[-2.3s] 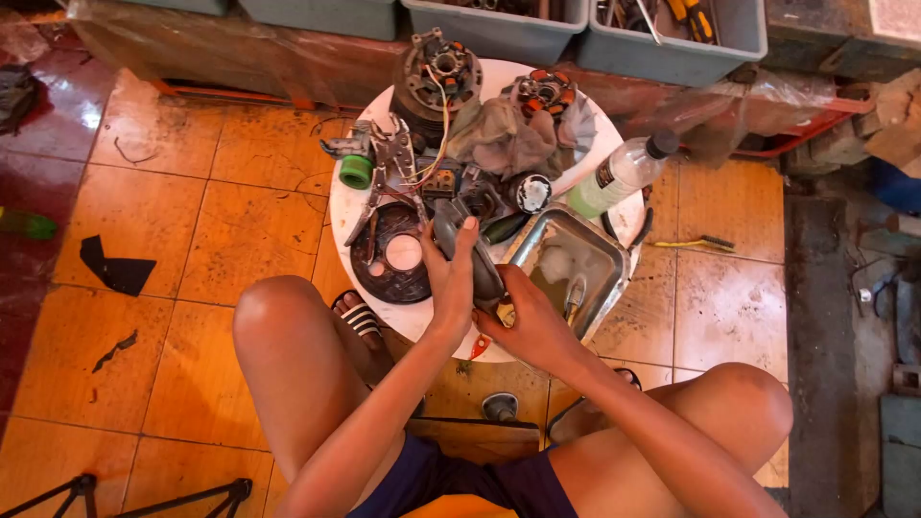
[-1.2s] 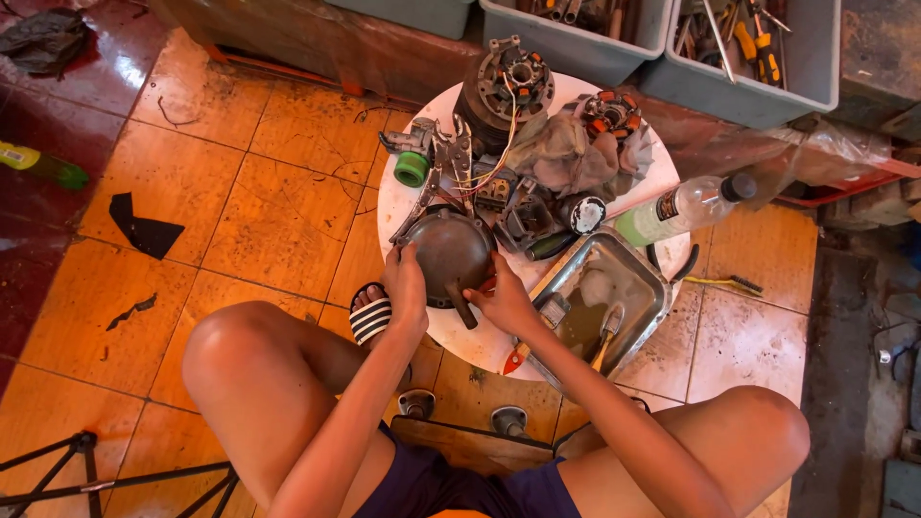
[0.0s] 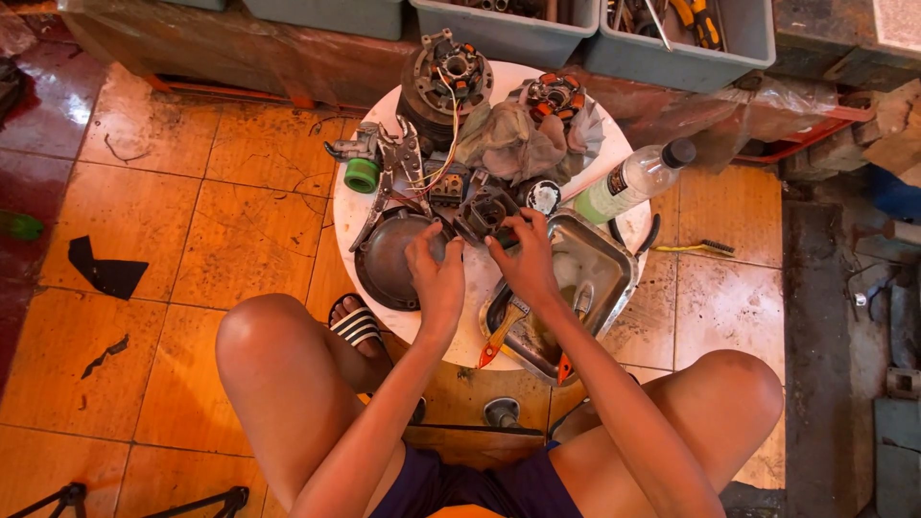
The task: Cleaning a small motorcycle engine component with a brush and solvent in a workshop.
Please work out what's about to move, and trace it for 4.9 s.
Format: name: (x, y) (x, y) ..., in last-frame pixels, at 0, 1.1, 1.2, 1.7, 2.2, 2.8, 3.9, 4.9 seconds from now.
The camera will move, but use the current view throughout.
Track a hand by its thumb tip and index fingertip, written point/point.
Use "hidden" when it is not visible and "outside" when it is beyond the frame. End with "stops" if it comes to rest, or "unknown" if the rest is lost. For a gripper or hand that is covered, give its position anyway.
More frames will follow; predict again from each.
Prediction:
small dark square engine part: (491, 214) (556, 298) (555, 300) (547, 287) (559, 300) (548, 301) (552, 293) (554, 313)
orange-handled paintbrush: (576, 328) (580, 336) (571, 338) (618, 313) (617, 329) (660, 329) (661, 315) (620, 326)
left hand: (460, 241)/(443, 228) (568, 327)/(568, 275) (566, 328)/(569, 277) (577, 309)/(556, 261) (582, 328)/(575, 271) (569, 334)/(561, 279) (570, 303)/(562, 272) (557, 335)/(577, 285)
right hand: (490, 238)/(503, 228) (589, 350)/(577, 350) (582, 347)/(574, 344) (608, 304)/(612, 306) (617, 318)/(606, 317) (686, 308)/(650, 322) (672, 292)/(645, 303) (614, 319)/(616, 312)

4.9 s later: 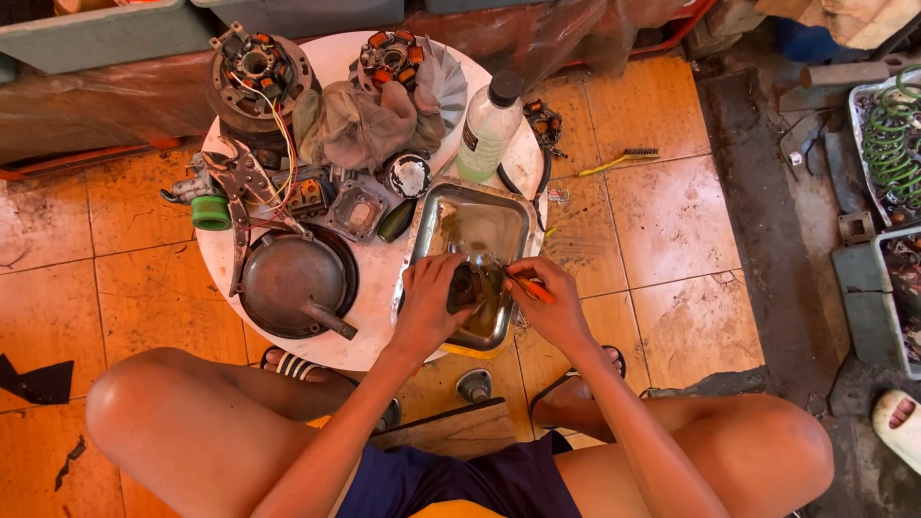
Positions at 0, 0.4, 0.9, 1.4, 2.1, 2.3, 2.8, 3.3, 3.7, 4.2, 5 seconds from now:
orange-handled paintbrush: (521, 283) (526, 281) (523, 286) (486, 287) (521, 249) (510, 256) (485, 288) (477, 284) (475, 287) (508, 259) (482, 292)
left hand: (466, 312)/(466, 257) (472, 316)/(462, 259) (463, 315)/(454, 261) (460, 315)/(453, 260) (460, 308)/(448, 257) (462, 305)/(447, 257) (459, 310)/(450, 261) stops
right hand: (510, 280)/(510, 272) (512, 278)/(512, 272) (498, 280)/(499, 277) (468, 289)/(462, 282) (507, 245)/(505, 245) (497, 252)/(493, 254) (463, 292)/(456, 287) (463, 287)/(465, 291) (460, 289)/(464, 287) (490, 263)/(488, 262) (471, 294)/(462, 289)

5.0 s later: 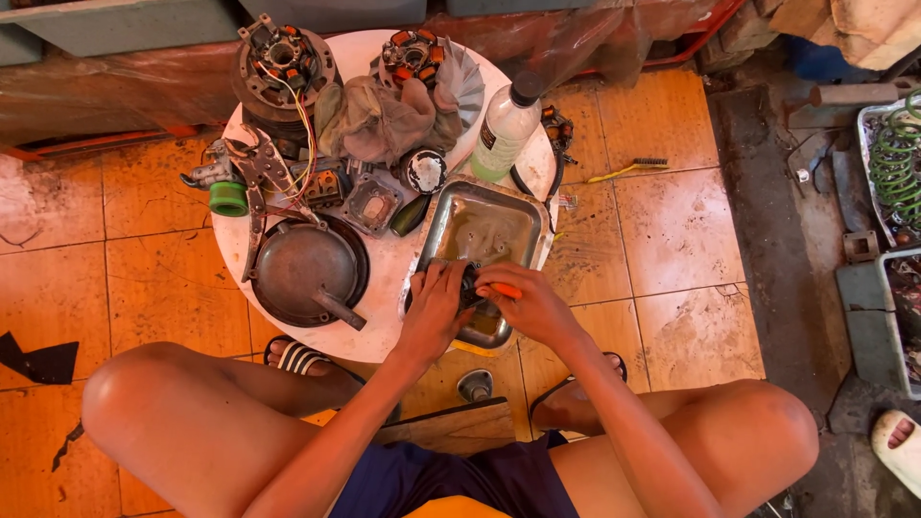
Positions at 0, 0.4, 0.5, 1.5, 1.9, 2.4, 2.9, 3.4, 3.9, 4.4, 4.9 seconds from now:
orange-handled paintbrush: (494, 288) (495, 280) (494, 282) (500, 278) (489, 281) (489, 286) (523, 258) (500, 279) (482, 299) (536, 252) (505, 288)
right hand: (482, 289)/(474, 284) (480, 285)/(477, 283) (478, 285)/(477, 288) (478, 277)/(476, 279) (476, 285)/(471, 284) (471, 289)/(465, 287) (515, 253)/(510, 256) (477, 280)/(473, 277) (475, 298)/(461, 294) (525, 244)/(515, 241) (487, 279)/(487, 281)

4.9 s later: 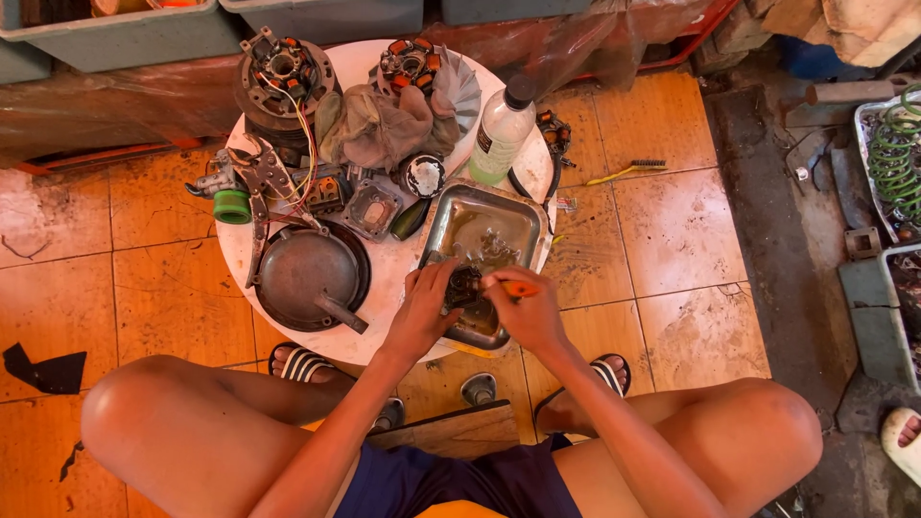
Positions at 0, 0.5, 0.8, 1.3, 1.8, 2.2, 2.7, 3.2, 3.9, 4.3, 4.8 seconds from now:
orange-handled paintbrush: (504, 288) (503, 286) (494, 293) (483, 301) (489, 306) (522, 266) (493, 293) (497, 283) (503, 277) (524, 265) (493, 293)
right hand: (486, 280)/(485, 281) (492, 269)/(479, 278) (481, 276)/(471, 288) (468, 290)/(461, 298) (470, 312)/(470, 313) (510, 258)/(506, 262) (473, 291)/(472, 297) (475, 280)/(466, 278) (484, 276)/(483, 276) (512, 257)/(506, 257) (477, 285)/(473, 290)

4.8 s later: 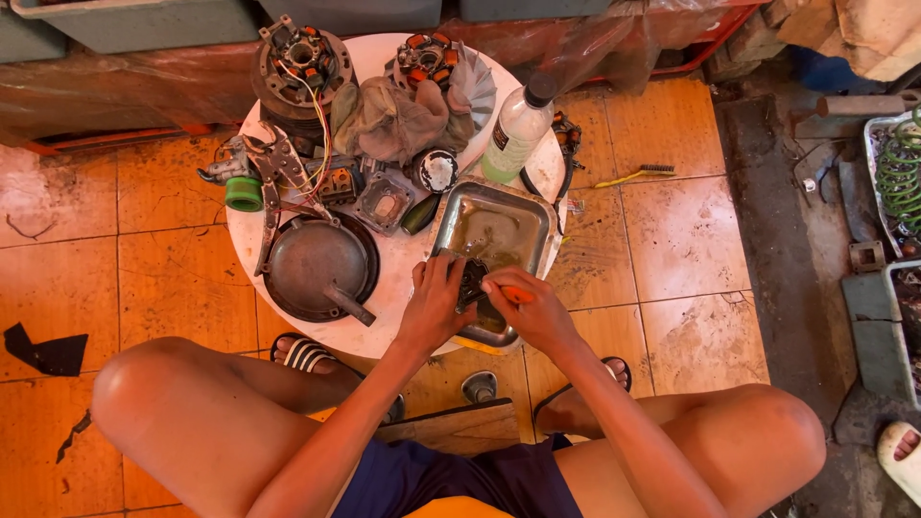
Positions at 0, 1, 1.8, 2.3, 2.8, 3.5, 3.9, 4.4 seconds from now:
orange-handled paintbrush: (504, 291) (514, 274) (500, 295) (508, 288) (542, 255) (508, 267) stops
left hand: (470, 307)/(463, 263) (476, 297)/(472, 258) (473, 300)/(472, 258) (476, 299)/(473, 258) (485, 297)/(471, 254) stops
right hand: (488, 282)/(484, 287) (496, 272)/(493, 275) (490, 296)/(481, 291) (491, 286)/(482, 278) (533, 245)/(527, 245) (492, 267)/(490, 261) stops

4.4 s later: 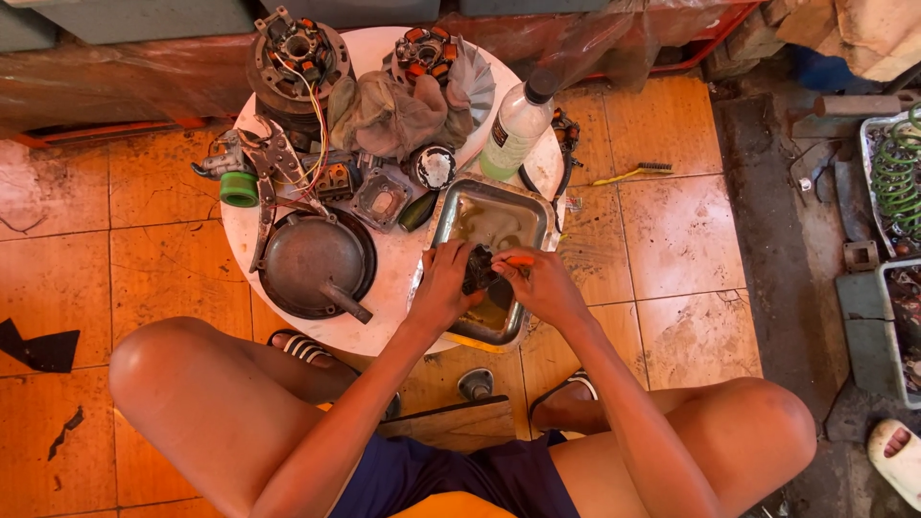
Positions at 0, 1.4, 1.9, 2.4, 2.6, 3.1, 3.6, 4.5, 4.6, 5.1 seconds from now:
orange-handled paintbrush: (508, 262) (505, 270) (511, 262) (508, 277) (504, 277) (509, 255) (501, 259) (562, 233) (553, 239) (526, 274)
left hand: (480, 294)/(473, 247) (476, 299)/(476, 251) (474, 298)/(476, 251) (475, 298)/(475, 251) (475, 298)/(474, 252) (474, 300)/(475, 253) (474, 305)/(477, 260) (474, 301)/(476, 252) (469, 298)/(476, 249) (462, 300)/(467, 253)
right hand: (493, 266)/(492, 260) (492, 276)/(487, 274) (497, 267)/(492, 263) (506, 277)/(485, 272) (505, 281)/(485, 272) (501, 263)/(496, 263) (487, 256)/(509, 281) (550, 226)/(543, 225) (540, 234)/(537, 230) (502, 258)/(497, 264)

